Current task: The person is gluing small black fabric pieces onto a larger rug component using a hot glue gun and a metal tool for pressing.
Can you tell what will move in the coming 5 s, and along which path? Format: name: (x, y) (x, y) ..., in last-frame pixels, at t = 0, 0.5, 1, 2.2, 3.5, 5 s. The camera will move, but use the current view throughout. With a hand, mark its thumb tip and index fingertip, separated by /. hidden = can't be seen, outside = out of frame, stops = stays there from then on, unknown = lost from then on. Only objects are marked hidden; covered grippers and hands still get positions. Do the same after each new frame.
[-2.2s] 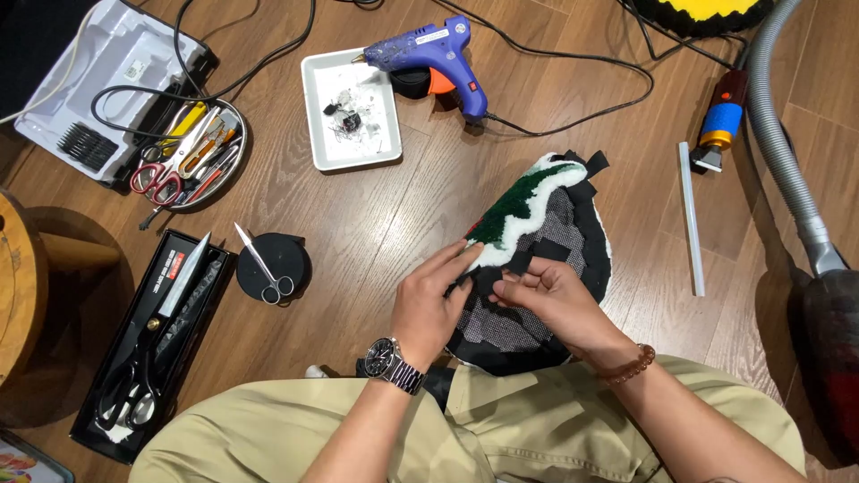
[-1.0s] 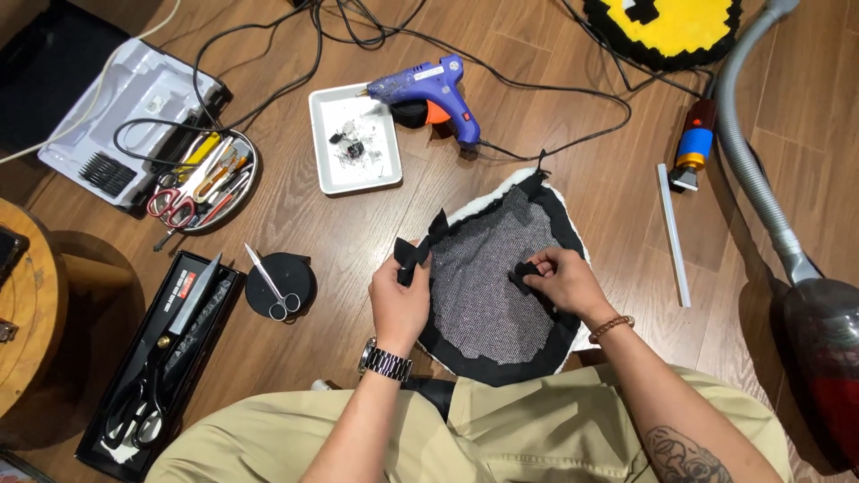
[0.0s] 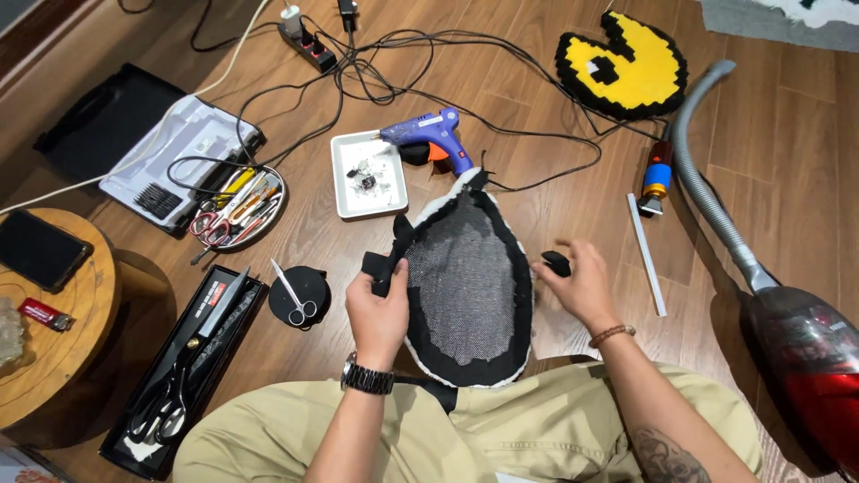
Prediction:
green, white and red tufted rug with black edging: (464, 284) (443, 269) (477, 365) (497, 409) (498, 429) (498, 424)
left hand: (401, 260)/(404, 278) (505, 359)/(460, 287) (504, 360)/(461, 264) (523, 396)/(505, 396) (548, 421)/(532, 378) (543, 430)/(540, 385)
right hand: (534, 267)/(556, 243) (453, 325)/(454, 285) (518, 332)/(503, 322) (533, 361)/(520, 332) (554, 410)/(537, 355) (537, 378)/(530, 349)

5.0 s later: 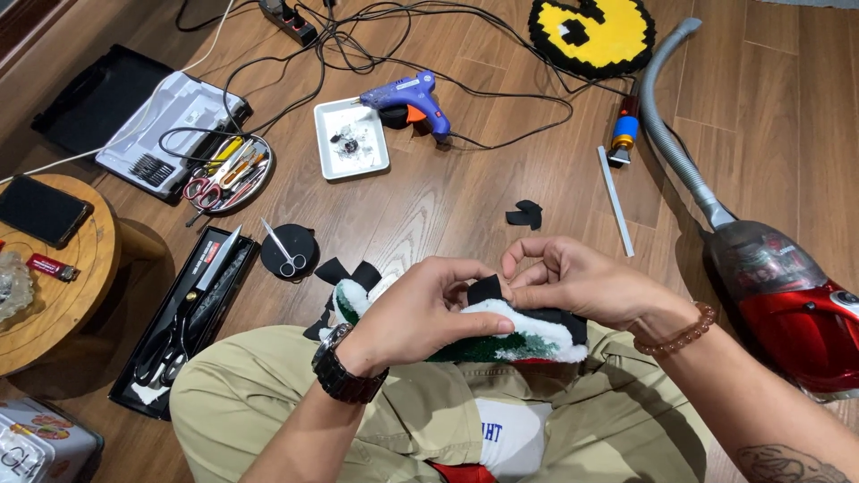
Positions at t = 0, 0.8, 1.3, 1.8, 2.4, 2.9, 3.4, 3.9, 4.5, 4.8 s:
green, white and red tufted rug with black edging: (470, 338) (469, 337) (465, 337) (463, 336) (464, 325) (463, 314) (461, 328) (463, 331) stops
left hand: (504, 329)/(504, 299) (505, 318)/(482, 320) (506, 319)/(481, 317) (500, 322)/(495, 320) (500, 312)/(483, 302) (500, 294)/(490, 293) (498, 316)/(467, 315) (495, 319)/(478, 286) (495, 320)/(477, 296) (497, 326)/(492, 282)
right hand: (506, 302)/(501, 281) (522, 336)/(527, 303) (515, 345)/(517, 312) (519, 331)/(507, 325) (522, 293)/(512, 303) (516, 297)/(508, 265) (508, 313)/(506, 301) (510, 309)/(504, 284) (513, 306)/(499, 291) (512, 313)/(499, 300)

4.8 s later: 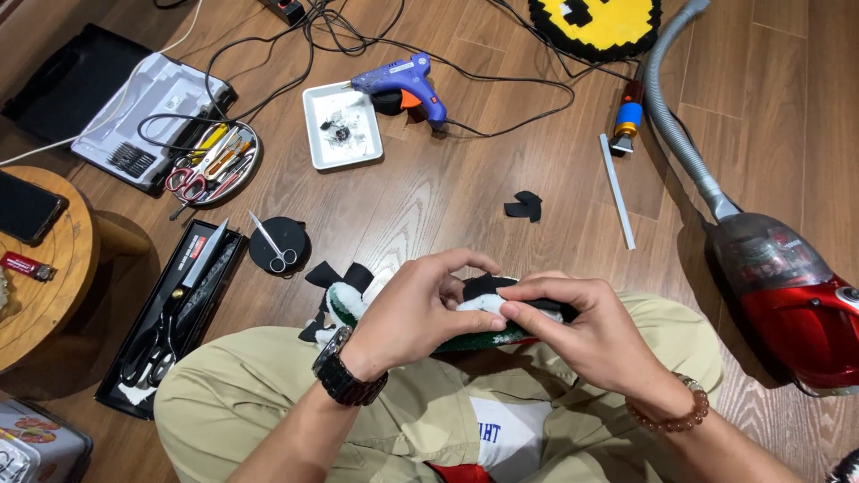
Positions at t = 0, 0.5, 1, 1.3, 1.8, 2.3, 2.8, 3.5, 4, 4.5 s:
left hand: (496, 329)/(490, 281) (500, 332)/(496, 305) (501, 333)/(501, 304) (500, 331)/(499, 304) (501, 337)/(498, 313) (498, 339)/(494, 324) (498, 334)/(488, 324) (498, 336)/(483, 331) stops
right hand: (511, 313)/(497, 300) (533, 310)/(517, 302) (526, 316)/(516, 315) (520, 315)/(514, 310) (532, 318)/(516, 320) (527, 315)/(537, 332) (533, 301)/(538, 319) (520, 319)/(542, 322) (521, 308)/(528, 321) (527, 311)/(530, 323)

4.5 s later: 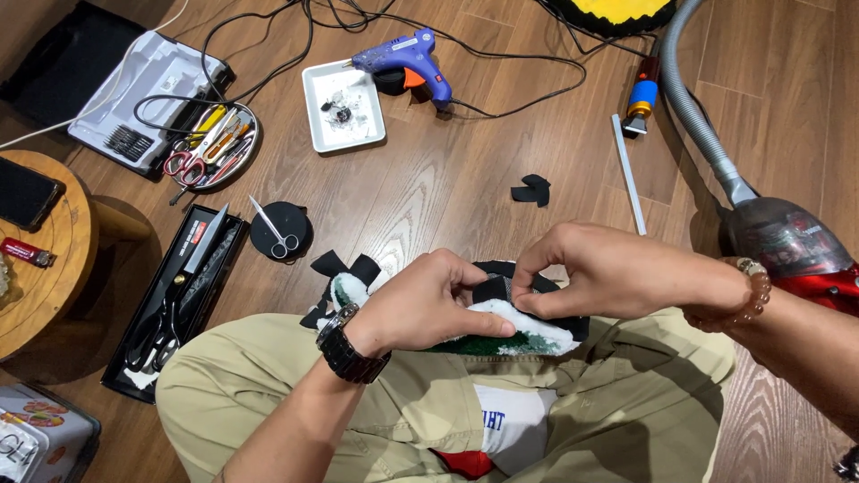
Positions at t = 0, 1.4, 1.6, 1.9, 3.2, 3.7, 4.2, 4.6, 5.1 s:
green, white and red tufted rug with black edging: (470, 330) (468, 337) (468, 337) (466, 337) (467, 334) (464, 338) (464, 341) (464, 329) (457, 317)
left hand: (501, 331)/(485, 324) (503, 333)/(484, 328) (504, 336)/(489, 329) (504, 334)/(494, 325) (499, 334)/(481, 327) (503, 336)/(495, 323) (505, 336)/(487, 326) (496, 333)/(497, 318) (490, 347)/(509, 326)
right hand: (534, 305)/(538, 317) (526, 312)/(527, 320) (525, 311)/(528, 320) (524, 316)/(532, 319) (520, 312)/(523, 316) (521, 313)/(527, 317) (515, 297)/(516, 302) (535, 283)/(523, 285) (527, 270)/(512, 288)

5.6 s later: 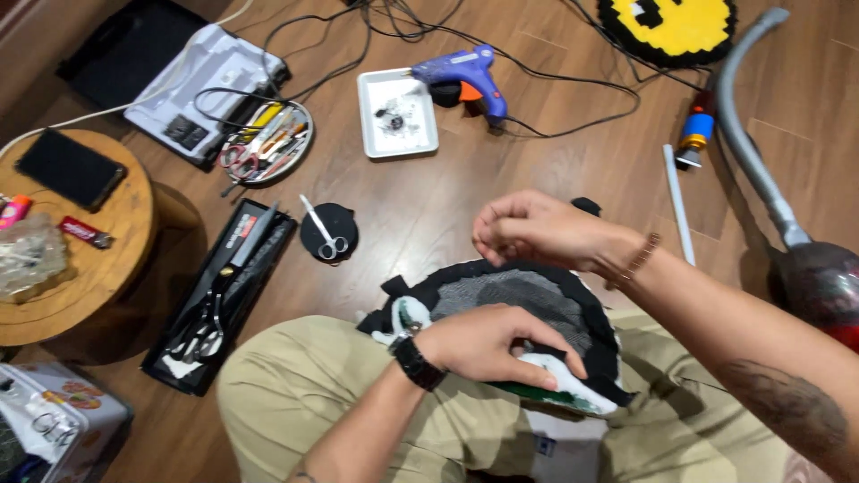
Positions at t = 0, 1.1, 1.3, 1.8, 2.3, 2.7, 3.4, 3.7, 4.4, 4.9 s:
green, white and red tufted rug with black edging: (499, 329) (447, 262) (445, 258) (443, 263) (445, 261) (444, 258) (452, 262) (452, 262) (445, 264) (444, 259)
left hand: (551, 388)/(572, 371) (485, 288)/(500, 281) (483, 284)/(496, 279) (482, 289)/(492, 285) (480, 280)/(491, 274) (479, 283)/(485, 274) (475, 290)/(479, 271) (478, 292)/(480, 277) (479, 290)/(476, 279) (478, 282)/(473, 274)
right hand: (482, 232)/(479, 241) (432, 131)/(425, 126) (431, 130)/(423, 123) (420, 134)/(423, 134) (431, 130)/(427, 128) (446, 147)/(444, 158) (492, 257)/(502, 271) (490, 256)/(515, 270) (488, 266)/(508, 269) (495, 249)/(500, 269)

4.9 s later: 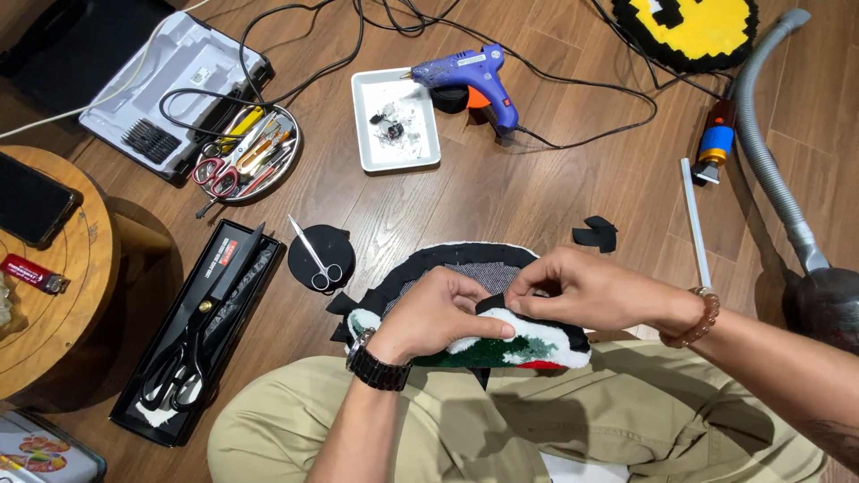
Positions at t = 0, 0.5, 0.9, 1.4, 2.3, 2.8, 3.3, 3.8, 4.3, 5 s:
right hand: (525, 303)/(531, 327) (517, 316)/(541, 329) (501, 314)/(528, 321) (523, 295)/(528, 319) (523, 308)/(533, 319) (521, 307)/(521, 319) (517, 306)/(532, 327) (513, 309)/(544, 320) (507, 308)/(524, 308) (513, 311)/(531, 321)

